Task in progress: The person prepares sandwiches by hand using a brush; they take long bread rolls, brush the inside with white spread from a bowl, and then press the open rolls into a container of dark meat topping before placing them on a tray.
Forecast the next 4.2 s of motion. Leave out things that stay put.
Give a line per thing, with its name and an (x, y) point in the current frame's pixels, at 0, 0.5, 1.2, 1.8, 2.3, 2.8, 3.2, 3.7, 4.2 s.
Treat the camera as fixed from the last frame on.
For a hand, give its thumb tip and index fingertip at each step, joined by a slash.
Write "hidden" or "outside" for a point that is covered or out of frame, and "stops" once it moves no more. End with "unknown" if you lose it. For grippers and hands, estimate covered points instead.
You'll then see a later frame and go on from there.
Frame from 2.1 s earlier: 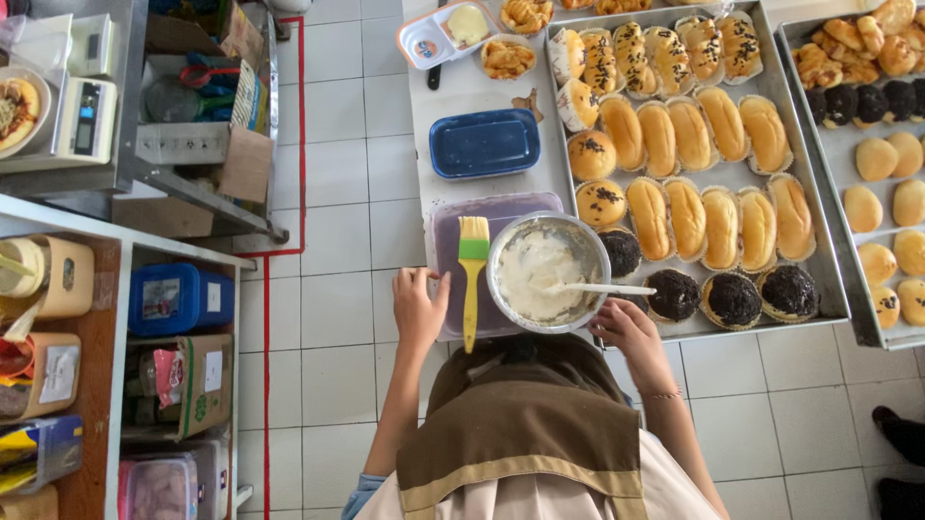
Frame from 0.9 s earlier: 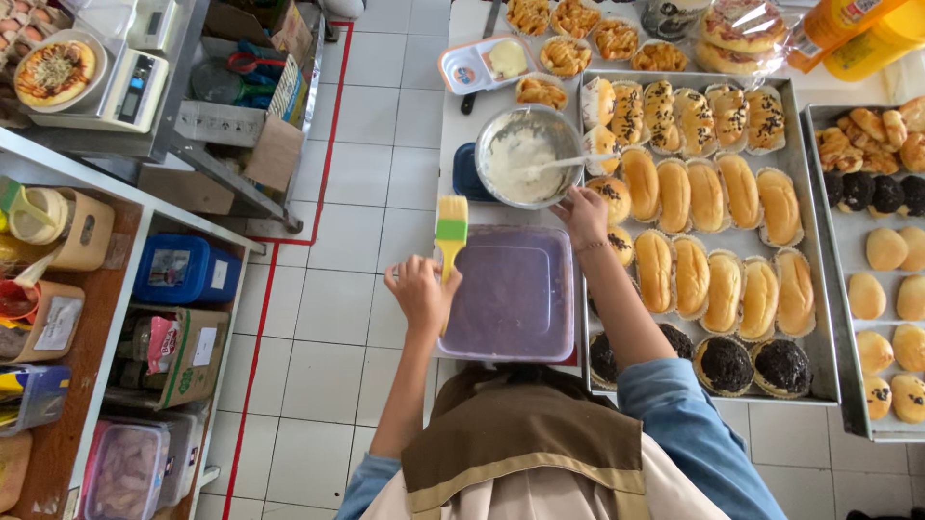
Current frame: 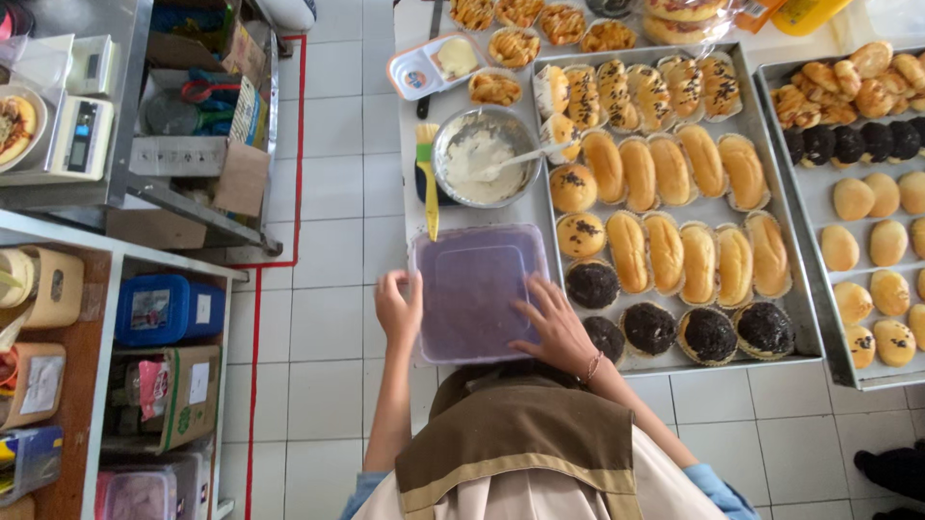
translucent purple lid: (481, 293) (463, 310) (480, 319) (491, 342) (450, 352) (437, 375) (543, 314) (563, 294) hidden
plastic tub of brown meat topping: (481, 296) (475, 303) (493, 309) (514, 317) (501, 316) (470, 322) (483, 313) (443, 298) (478, 314)
left hand: (418, 272)/(407, 277) (418, 298)/(413, 314) (436, 313)/(431, 327) (429, 308)/(435, 307) (440, 294)/(437, 275) (442, 289)/(439, 273) (449, 308)/(428, 274) (378, 310)/(340, 272) (420, 315)/(389, 278)
right hand: (513, 341)/(520, 298) (502, 366)/(523, 353) (464, 377)/(474, 374) (422, 281)/(431, 265) (405, 276)/(431, 260) (444, 277)/(454, 264) (679, 190)/(640, 213) (660, 194)/(631, 213) (558, 217)/(559, 213)

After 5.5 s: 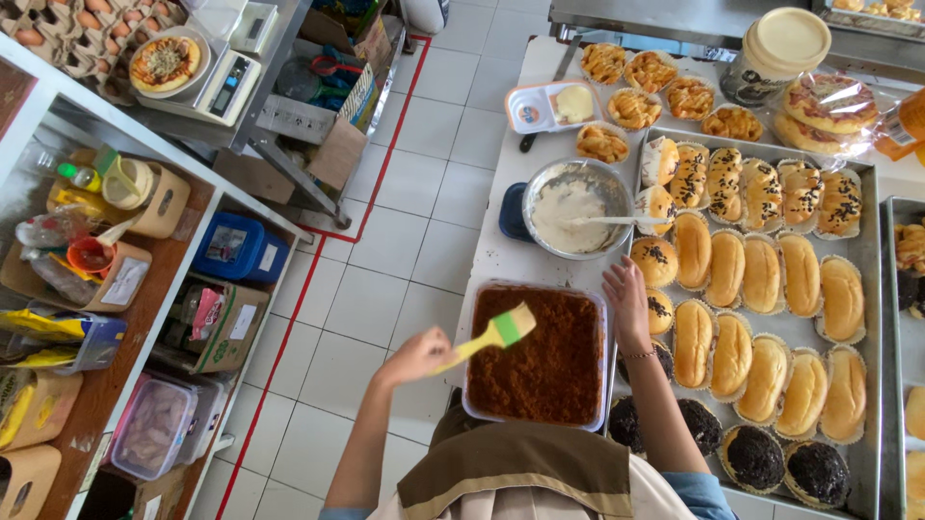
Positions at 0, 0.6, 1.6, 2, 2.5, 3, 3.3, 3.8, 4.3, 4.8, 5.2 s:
yellow and green pastry brush: (487, 339) (490, 337) (484, 365) (486, 363) (468, 311) (489, 242) (470, 247) (484, 156) (516, 123) (517, 111) (517, 111)
left hand: (457, 355)/(444, 357) (475, 369)/(452, 347) (460, 376)/(453, 402) (461, 373)/(454, 399) (443, 329)/(445, 353) (457, 255)/(469, 288) (445, 265)/(461, 295) (471, 181)/(460, 190) (506, 142)/(490, 117) (502, 202)/(491, 208) (501, 204)/(492, 215)
right hand: (632, 269)/(623, 256) (632, 270)/(622, 259) (518, 352)/(529, 317) (522, 348)/(534, 309) (602, 464)/(557, 440) (697, 484)/(654, 468) (609, 286)/(606, 270) (613, 283)/(625, 267) (620, 314)/(627, 299) (606, 251)/(601, 254) (618, 244)/(614, 250)

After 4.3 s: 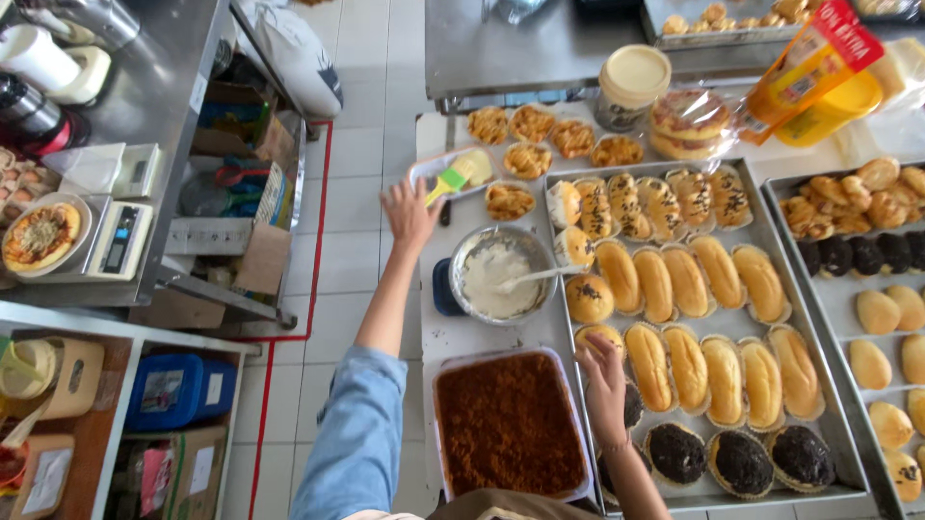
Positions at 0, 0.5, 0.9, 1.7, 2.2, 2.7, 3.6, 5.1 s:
steel bowl of white spread with spoon: (502, 274) (514, 270) (522, 267) (369, 441) (208, 494) (94, 384) outside outside
dark blue lidded box: (445, 289) (455, 281) (460, 284) (281, 501) outside outside outside outside
left hand: (438, 204)/(417, 183) (448, 263)/(439, 269) (448, 265)/(441, 277) (257, 502)/(265, 513) outside outside outside outside
right hand: (589, 355)/(591, 337) (560, 291)/(556, 294) (569, 284)/(567, 291) (449, 406)/(445, 414) (284, 460)/(281, 466) (156, 380)/(152, 387) outside outside

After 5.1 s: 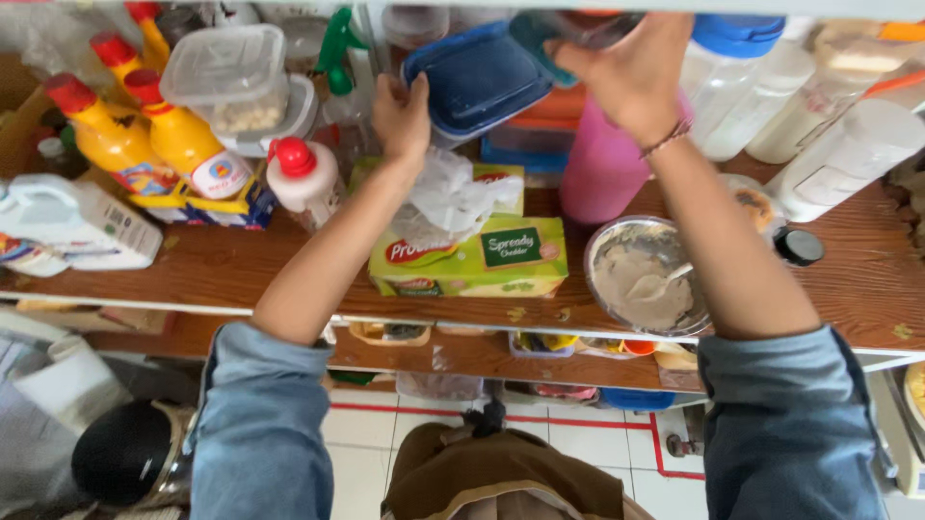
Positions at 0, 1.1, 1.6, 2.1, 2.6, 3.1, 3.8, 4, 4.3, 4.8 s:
dark blue lidded box: (477, 79) hidden (816, 24) hidden hidden hidden hidden hidden hidden hidden
stacked small teal and pink containers: (571, 36) hidden outside hidden hidden hidden hidden hidden hidden hidden
left hand: (421, 72)/(406, 90) (457, 130)/(449, 108) (651, 459)/(651, 441) outside/(811, 485) outside outside outside outside outside outside
right hand: (550, 56)/(593, 14) (467, 88)/(491, 52) (623, 260)/(724, 213) outside outside outside outside outside outside outside

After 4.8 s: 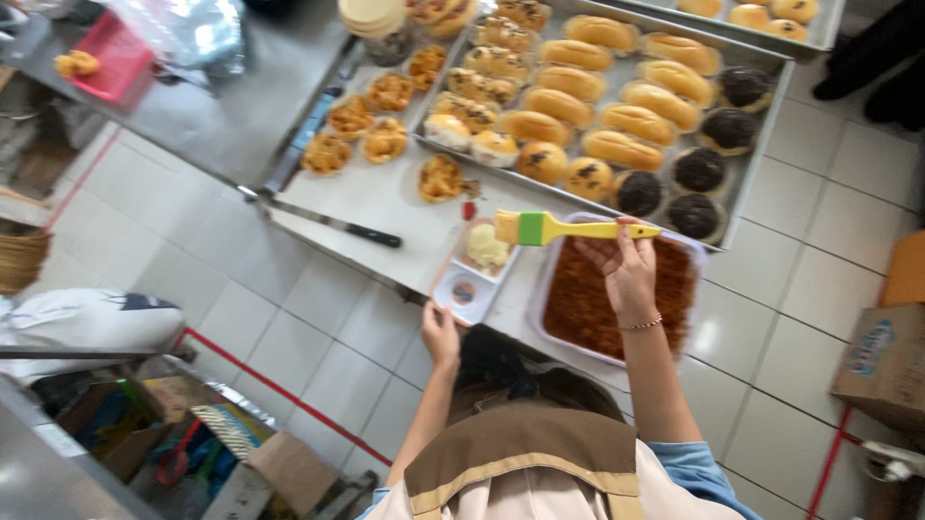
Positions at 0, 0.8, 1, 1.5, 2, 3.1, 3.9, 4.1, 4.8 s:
yellow and green pastry brush: (564, 228) (693, 182) (646, 151) (552, 167) stops
plastic tub of brown meat topping: (614, 296) (636, 260) (631, 254) (656, 238) (647, 222) stops
white two-compartment butter dish: (476, 270) (491, 237) stops
left hand: (445, 305)/(439, 300) (578, 314)/(538, 308) (560, 308)/(531, 303) (612, 279)/(575, 281) (598, 291)/(569, 296) (597, 291)/(566, 294) (594, 298)/(561, 304) (586, 293)/(553, 303) (591, 289)/(560, 290)
right hand: (625, 229)/(618, 222) (735, 181)/(725, 175) (681, 131)/(667, 130) (568, 170)/(555, 154) (605, 275)/(588, 226) (667, 271)/(645, 277) (653, 276)/(600, 237) (637, 274)/(594, 232) (629, 283)/(587, 271)

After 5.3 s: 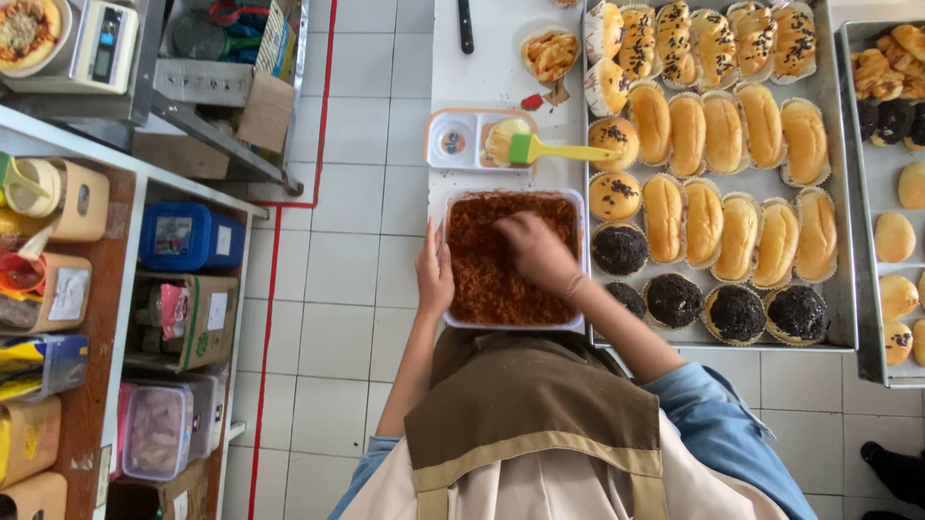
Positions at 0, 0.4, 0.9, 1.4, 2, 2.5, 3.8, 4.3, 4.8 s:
left hand: (445, 246)/(431, 217) (442, 244)/(427, 216) (443, 248)/(427, 218) (445, 248)/(429, 222) (507, 289)/(503, 263) (476, 282)/(475, 268) (547, 300)/(548, 284) (536, 292)/(536, 277) (509, 285)/(511, 269)
right hand: (517, 254)/(502, 225) (473, 316)/(455, 279) (510, 273)/(510, 236) (499, 290)/(495, 273) (596, 203)/(601, 184) (754, 139)/(759, 130) (632, 196)/(661, 186) (641, 201)/(663, 187) (725, 231)/(739, 223)

